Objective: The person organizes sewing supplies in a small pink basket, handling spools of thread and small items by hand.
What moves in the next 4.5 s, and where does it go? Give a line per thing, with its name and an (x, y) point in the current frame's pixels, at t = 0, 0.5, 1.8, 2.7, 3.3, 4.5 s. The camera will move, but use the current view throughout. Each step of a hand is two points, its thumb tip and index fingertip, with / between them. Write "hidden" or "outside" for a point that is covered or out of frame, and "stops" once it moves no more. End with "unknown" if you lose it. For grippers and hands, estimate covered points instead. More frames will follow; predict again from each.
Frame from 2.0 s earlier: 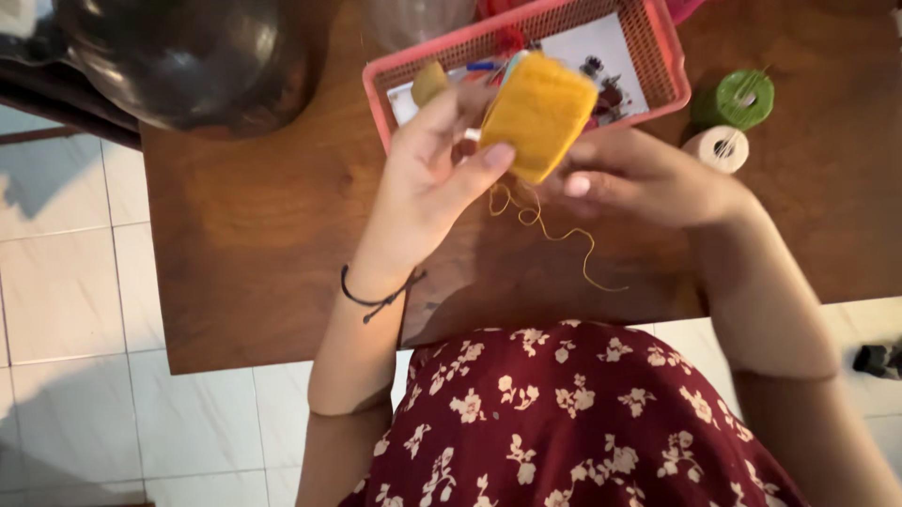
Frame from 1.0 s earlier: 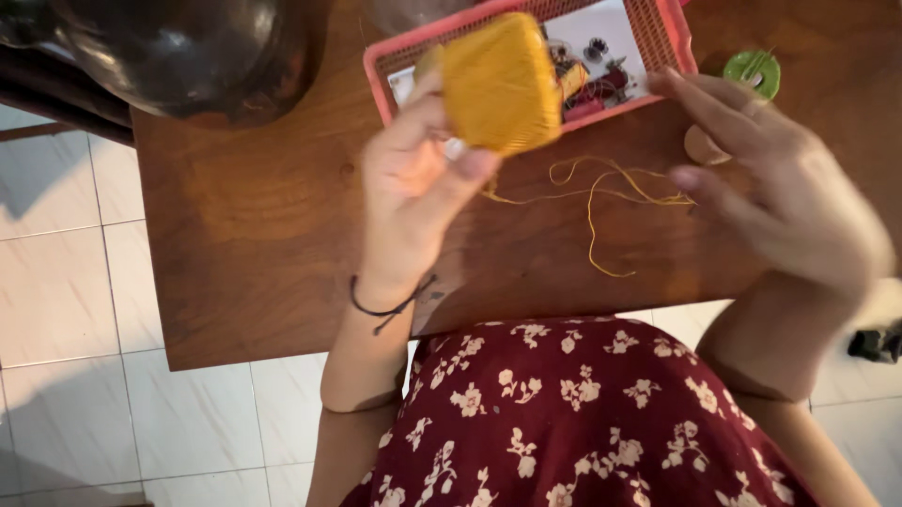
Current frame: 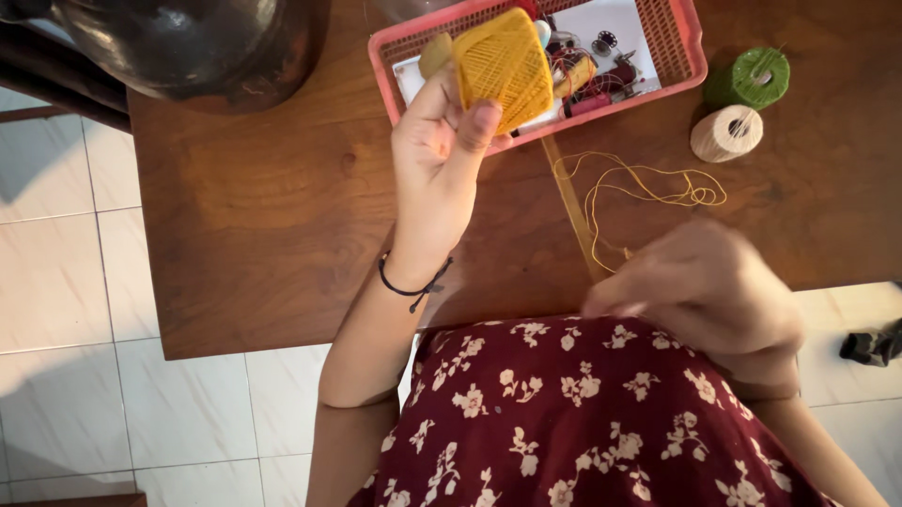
yellow thread ball: (503, 70) (508, 71) (584, 190) (538, 114) (593, 160) (538, 102)
left hand: (484, 116)/(497, 92) (511, 121)/(482, 80) (580, 228)/(566, 168) (568, 170)/(477, 74) (595, 217)/(591, 130) (562, 161)/(523, 78)
right hand: (637, 282)/(614, 300) (619, 234)/(599, 206) (665, 103)/(664, 88) (555, 176)/(553, 164) (629, 162)/(626, 148) (565, 172)/(553, 159)

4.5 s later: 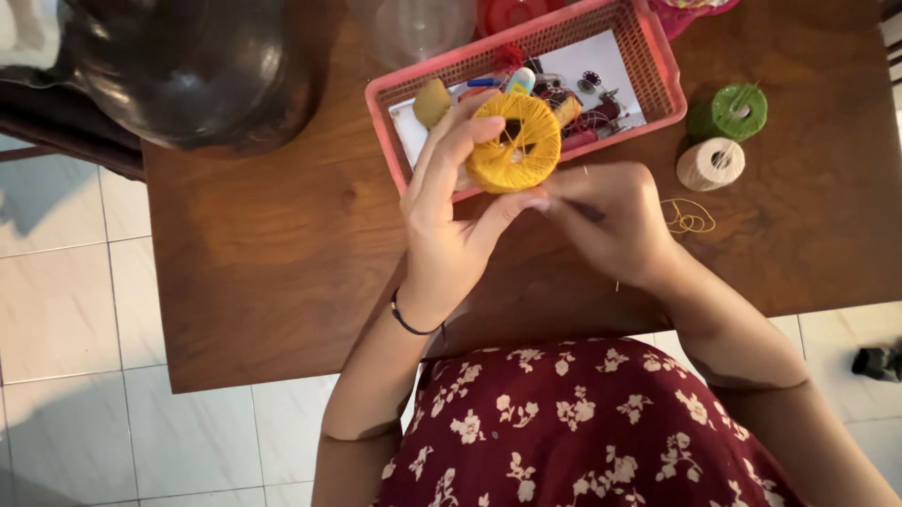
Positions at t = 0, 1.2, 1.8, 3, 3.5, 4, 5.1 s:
yellow thread ball: (513, 141) (562, 199) (551, 173) (539, 157) (576, 224) (526, 156) (498, 144)
left hand: (540, 192)/(497, 121) (561, 270)/(553, 161) (547, 216)/(542, 130) (537, 205)/(516, 124) (558, 276)/(577, 180) (531, 200)/(498, 124) (509, 190)/(471, 116)
right hand: (548, 200)/(535, 188) (563, 195)/(569, 167) (599, 191)/(589, 179) (591, 204)/(566, 198) (584, 176)/(581, 154) (557, 220)/(543, 211) (543, 220)/(522, 211)

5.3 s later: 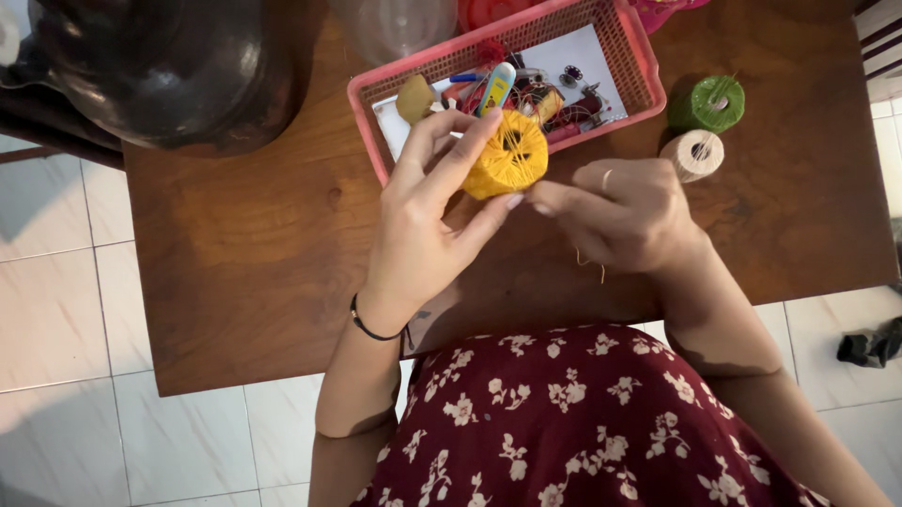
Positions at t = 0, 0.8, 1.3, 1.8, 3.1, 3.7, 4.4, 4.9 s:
yellow thread ball: (507, 154) (530, 203) (511, 165) (561, 251) (559, 244) (552, 232) stops
left hand: (514, 195)/(493, 112) (527, 268)/(521, 175) (515, 206)/(510, 131) (539, 305)/(559, 219) (539, 289)/(571, 213) (537, 291)/(551, 228) (528, 275)/(535, 205) (539, 273)/(543, 171)
right hand: (560, 197)/(537, 189) (546, 218)/(546, 195) (566, 201)/(557, 189) (571, 195)/(565, 176) (581, 199)/(577, 189) (576, 187)/(575, 173) (606, 186)/(618, 164) (583, 214)/(572, 213)

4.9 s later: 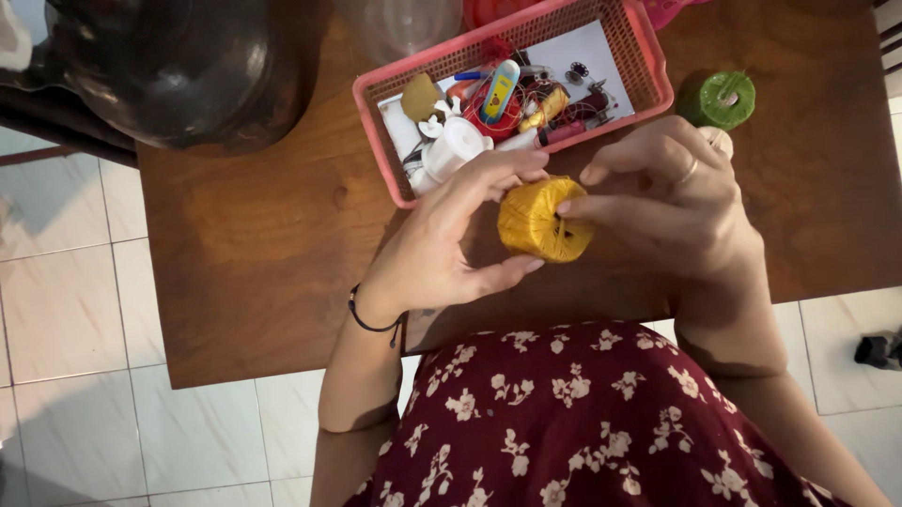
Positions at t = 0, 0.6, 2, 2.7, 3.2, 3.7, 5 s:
yellow thread ball: (545, 220) (544, 241) (545, 172) (777, 158) (782, 164) (770, 131) (770, 131)
left hand: (535, 266)/(536, 163) (530, 283)/(538, 197) (559, 244)/(576, 214) (590, 218)/(594, 217) (664, 250)/(672, 235) (653, 248)/(661, 233) (497, 161)/(479, 132)
right hand: (579, 206)/(567, 205) (581, 240)/(567, 231) (563, 227)/(592, 122) (793, 180)/(822, 116) (761, 190)/(852, 114) (746, 188)/(847, 106) (546, 174)/(537, 157)

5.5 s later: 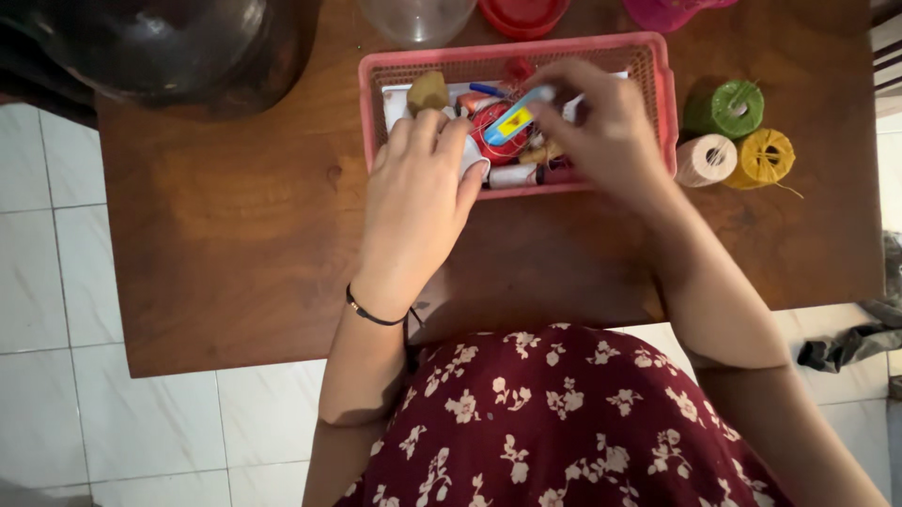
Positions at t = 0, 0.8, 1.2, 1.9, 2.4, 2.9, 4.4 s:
red thread ball: (499, 134) (499, 134) (499, 134) (499, 134) (514, 115) (534, 107) (439, 103)
blue and yellow thread snipper: (517, 117) (601, 71) (639, 46) (614, 99) (614, 145) stops
tangle of loose threads: hidden (546, 124) (546, 124) (546, 124) hidden hidden (525, 130)
left hand: (484, 167)/(466, 123) (495, 167)/(482, 117) (500, 164)/(486, 113) (503, 139)/(498, 116) (503, 124)/(503, 110) (517, 124)/(510, 107) (430, 167)/(398, 39)
right hand: (533, 111)/(534, 85) (640, 45)/(630, 29) (670, 42)/(662, 32) (637, 51)/(630, 51) (623, 53)/(624, 54) (537, 152)/(535, 55) (552, 132)/(539, 117)

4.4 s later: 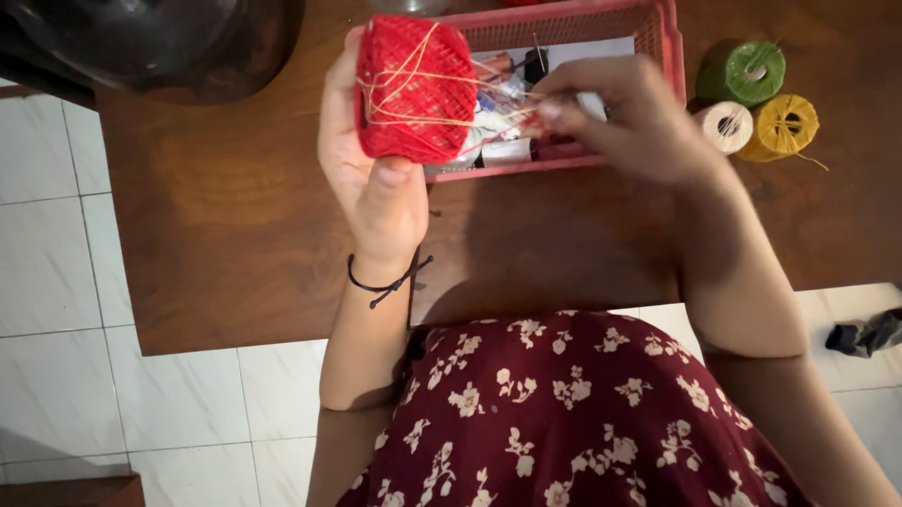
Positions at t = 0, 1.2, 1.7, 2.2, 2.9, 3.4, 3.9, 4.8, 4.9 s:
red thread ball: (414, 89) (508, 129) (643, 56) (490, 115) (475, 119) (468, 115) (439, 100) (517, 224) (517, 216)
tangle of loose threads: (519, 113) hidden (552, 103) (552, 103) (552, 103) (552, 103) (552, 103) (540, 118) (543, 119)
left hand: (404, 158)/(372, 21) (490, 184)/(484, 65) (456, 61)/(449, 53) (515, 154)/(462, 71) (504, 141)/(421, 37) (513, 154)/(424, 50) (445, 162)/(366, 51) (531, 254)/(517, 187) (530, 253)/(510, 175)
right hand: (548, 113)/(534, 98) (518, 201)/(557, 87) (632, 113)/(629, 20) (538, 143)/(566, 78) (596, 110)/(587, 63) (681, 62)/(661, 94) (586, 129)/(578, 70) (564, 129)/(559, 114) (548, 139)/(543, 118)

